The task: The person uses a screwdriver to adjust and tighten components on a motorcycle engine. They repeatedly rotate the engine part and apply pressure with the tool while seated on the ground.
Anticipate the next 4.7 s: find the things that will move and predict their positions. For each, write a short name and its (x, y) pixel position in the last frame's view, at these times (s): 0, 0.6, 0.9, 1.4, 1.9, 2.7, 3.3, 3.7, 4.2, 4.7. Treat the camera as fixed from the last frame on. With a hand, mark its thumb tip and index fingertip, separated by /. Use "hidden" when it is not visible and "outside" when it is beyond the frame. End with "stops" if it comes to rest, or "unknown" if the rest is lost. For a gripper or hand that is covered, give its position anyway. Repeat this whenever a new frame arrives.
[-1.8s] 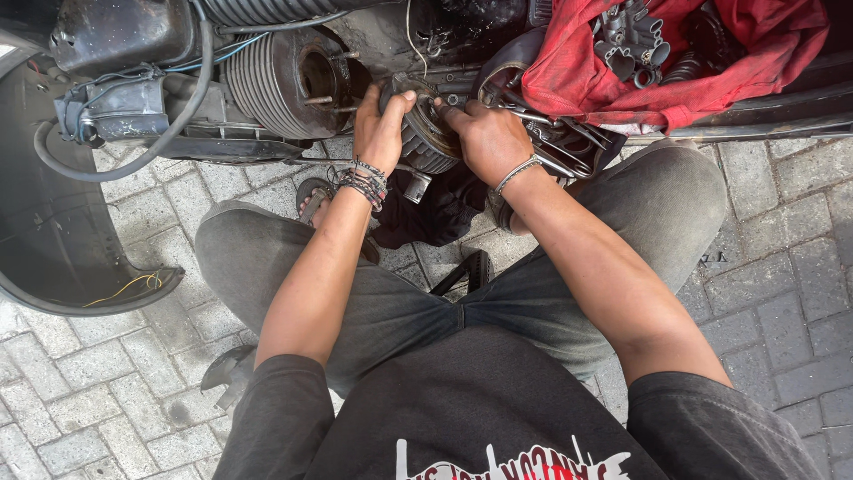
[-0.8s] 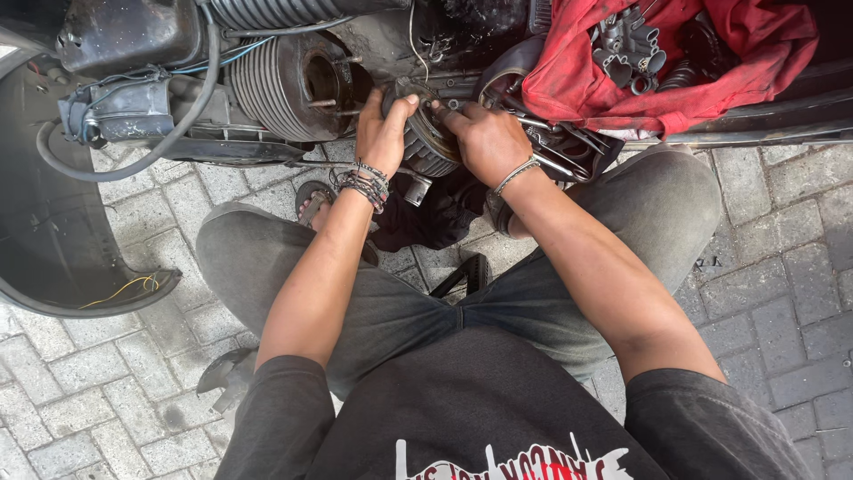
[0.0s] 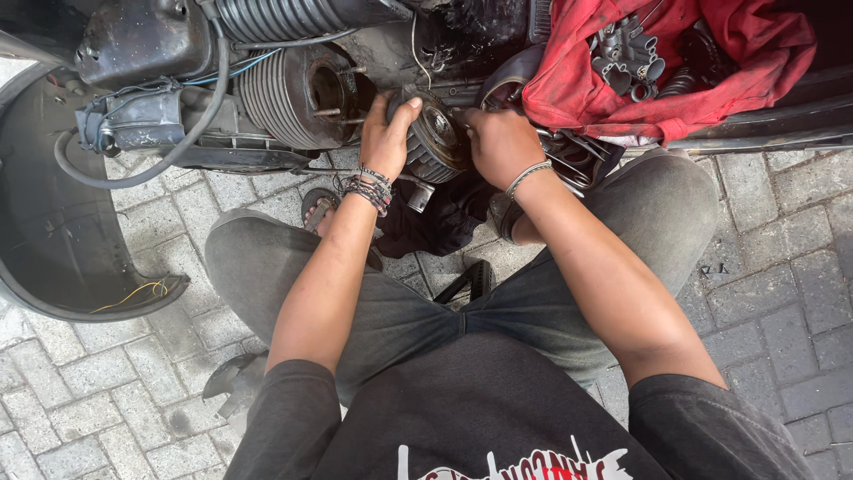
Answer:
screwdriver with silver shaft: (462, 124) (460, 142) (458, 142) (458, 123) (459, 124) (456, 122) (453, 121) (452, 115) stops
left hand: (415, 103)/(410, 94) (422, 108)/(396, 85) (441, 130)/(393, 84) (429, 101)/(412, 83) (423, 100)/(413, 84) (422, 97)/(414, 85) (422, 98)/(413, 84) (434, 102)/(413, 86) stops
right hand: (474, 133)/(458, 115) (469, 156)/(463, 138) (470, 154)/(464, 143) (485, 148)/(468, 132) (479, 144)/(462, 132) (476, 142)/(453, 123) (481, 158)/(455, 120) (479, 155)/(454, 118) stops

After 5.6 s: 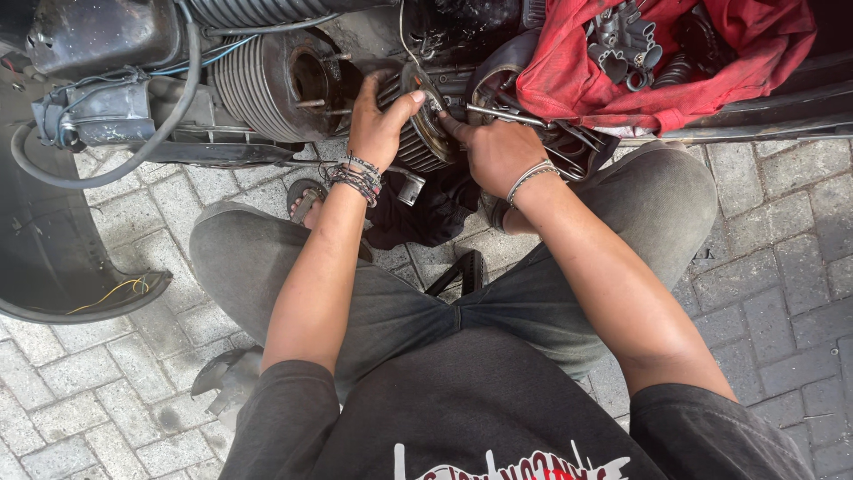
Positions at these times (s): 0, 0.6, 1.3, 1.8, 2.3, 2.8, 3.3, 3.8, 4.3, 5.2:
right hand: (474, 147)/(441, 115) (473, 140)/(449, 114) (464, 137)/(449, 114) (463, 137)/(448, 112) (460, 132)/(445, 106) stops

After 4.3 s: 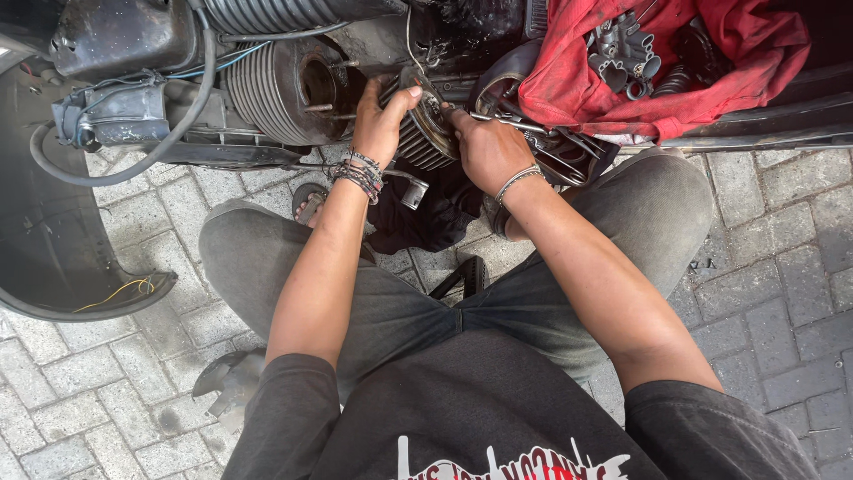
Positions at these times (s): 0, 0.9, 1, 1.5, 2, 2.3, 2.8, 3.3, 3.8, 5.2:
left hand: (413, 91)/(405, 80) (415, 91)/(407, 79) (412, 90)/(405, 80) (413, 89)/(407, 81) (415, 92)/(406, 79) (419, 98)/(408, 82) stops
right hand: (462, 134)/(447, 108) (464, 135)/(446, 104) (464, 135)/(443, 103) (460, 132)/(445, 106) (462, 134)/(448, 103) (462, 137)/(448, 109) (468, 145)/(454, 119) (478, 145)/(455, 115) (465, 138)/(450, 108) (460, 139)/(447, 124)

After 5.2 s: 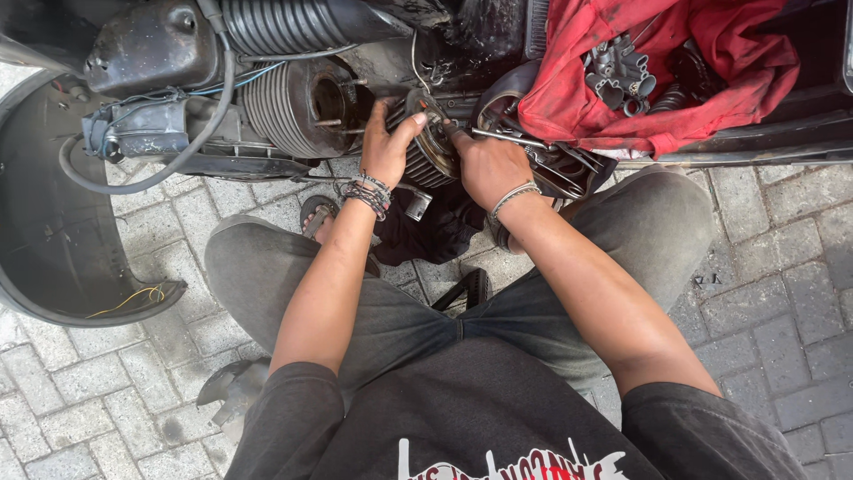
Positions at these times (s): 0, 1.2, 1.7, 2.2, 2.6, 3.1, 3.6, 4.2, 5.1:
round finned cylinder head: (426, 137) (428, 141) (428, 140) (451, 161) (450, 164) (411, 143) (425, 142) stops
screwdriver with silver shaft: (445, 121) (440, 122) (473, 117) (529, 54) (538, 53) (516, 56) (487, 76) (473, 86) (468, 152)
left hand: (425, 116)/(407, 101) (426, 128)/(407, 103) (425, 124)/(392, 107) (476, 203)/(455, 136) (472, 208)/(446, 148) (383, 143)/(380, 96) (384, 139)/(401, 91) (398, 112)/(409, 83) (419, 102)/(416, 99)
right hand: (463, 151)/(451, 138) (471, 159)/(449, 143) (480, 136)/(469, 105) (531, 83)/(532, 32) (540, 82)/(544, 33) (524, 89)/(514, 40) (486, 98)/(478, 77) (480, 113)/(472, 94) (488, 167)/(475, 145)

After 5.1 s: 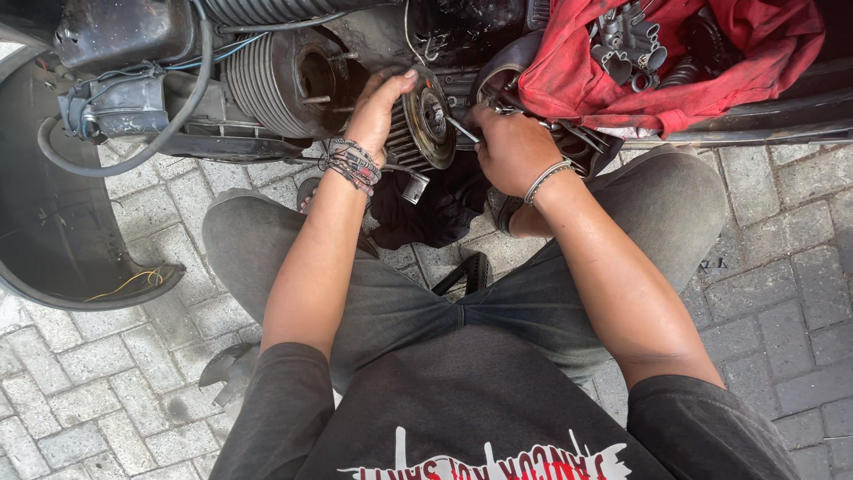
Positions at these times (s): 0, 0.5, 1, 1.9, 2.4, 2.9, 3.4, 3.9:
screwdriver with silver shaft: (465, 131) (450, 109) (449, 110) (451, 102) (460, 114) (449, 108) stops
left hand: (413, 77)/(410, 75) (409, 62)/(406, 63) (403, 62)/(407, 65) (415, 71)/(398, 70) (428, 78)/(403, 59) (415, 77)/(404, 52) stops
right hand: (487, 146)/(474, 124) (480, 138)/(461, 118) (480, 133)/(464, 117) (482, 131)/(462, 114) (485, 136)/(473, 112) (481, 136)/(454, 110) stops

